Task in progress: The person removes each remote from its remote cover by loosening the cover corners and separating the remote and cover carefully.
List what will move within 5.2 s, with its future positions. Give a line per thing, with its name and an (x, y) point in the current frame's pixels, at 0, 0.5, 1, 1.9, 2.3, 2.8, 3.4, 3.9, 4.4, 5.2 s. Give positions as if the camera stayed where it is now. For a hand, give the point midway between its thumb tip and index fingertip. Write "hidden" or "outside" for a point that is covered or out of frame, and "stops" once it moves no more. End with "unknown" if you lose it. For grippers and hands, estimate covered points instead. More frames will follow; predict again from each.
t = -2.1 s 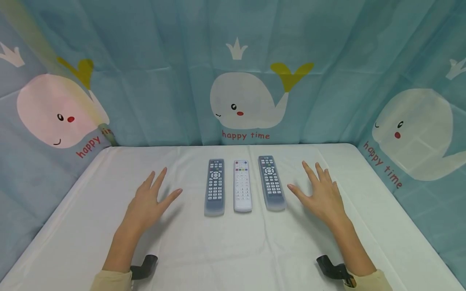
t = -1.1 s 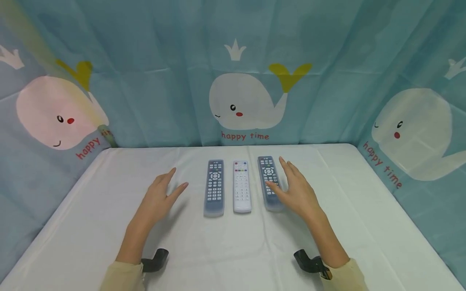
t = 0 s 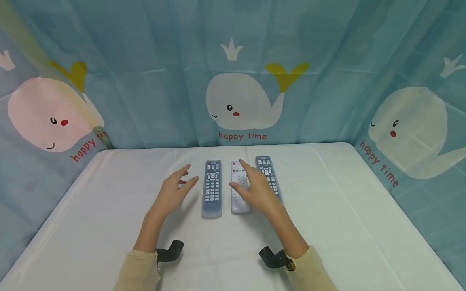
black remote control: (213, 188) (213, 188) (213, 188) (212, 188) (211, 186) (210, 181) (212, 179) (212, 179) (212, 176) (212, 173)
translucent silicone remote cover: (213, 189) (213, 189) (213, 189) (212, 189) (211, 187) (210, 181) (212, 180) (212, 179) (212, 177) (212, 173)
left hand: (187, 172) (193, 174) (194, 181) (198, 190) (198, 189) (196, 184) (198, 182) (199, 181) (197, 177) (195, 171)
right hand: (231, 172) (220, 174) (214, 181) (210, 195) (209, 192) (209, 187) (214, 180) (214, 178) (214, 177) (216, 170)

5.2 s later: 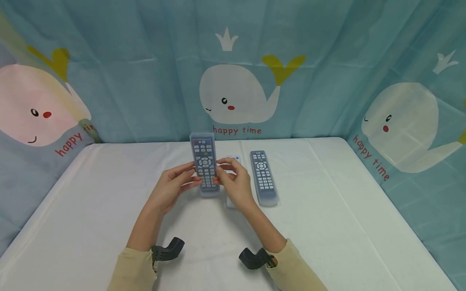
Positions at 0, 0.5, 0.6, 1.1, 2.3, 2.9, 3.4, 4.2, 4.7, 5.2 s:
black remote control: (206, 168) (202, 168) (203, 169) (206, 177) (206, 170) (210, 174) (209, 175) (206, 177) stops
translucent silicone remote cover: (206, 169) (202, 168) (203, 169) (206, 177) (206, 170) (210, 174) (209, 175) (206, 177) stops
left hand: (189, 166) (191, 168) (191, 168) (192, 172) (190, 164) (194, 165) (194, 165) (191, 159) (189, 155) (188, 154)
right hand: (211, 166) (211, 168) (210, 168) (209, 168) (209, 159) (211, 156) (210, 155) (207, 155) (207, 153) (209, 152)

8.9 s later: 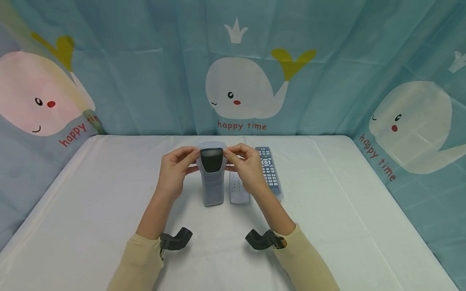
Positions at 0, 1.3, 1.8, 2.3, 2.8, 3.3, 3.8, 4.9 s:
left hand: (194, 151) (193, 150) (194, 151) (195, 151) (196, 151) (196, 151) (197, 156) (195, 173)
right hand: (219, 151) (219, 150) (220, 148) (220, 147) (216, 147) (211, 153) (213, 151) (225, 144)

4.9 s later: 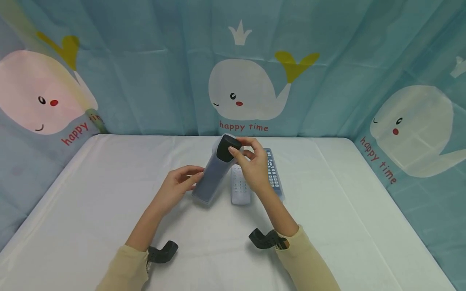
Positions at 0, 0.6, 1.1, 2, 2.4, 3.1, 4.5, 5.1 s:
black remote control: (218, 170) (220, 165) (215, 164) (216, 168) (217, 167) (219, 166) (225, 164) (226, 163)
left hand: (198, 173) (198, 177) (190, 172) (190, 173) stops
right hand: (228, 144) (236, 141) (234, 143) (233, 145) (234, 145) (237, 144) (243, 142) (245, 141)

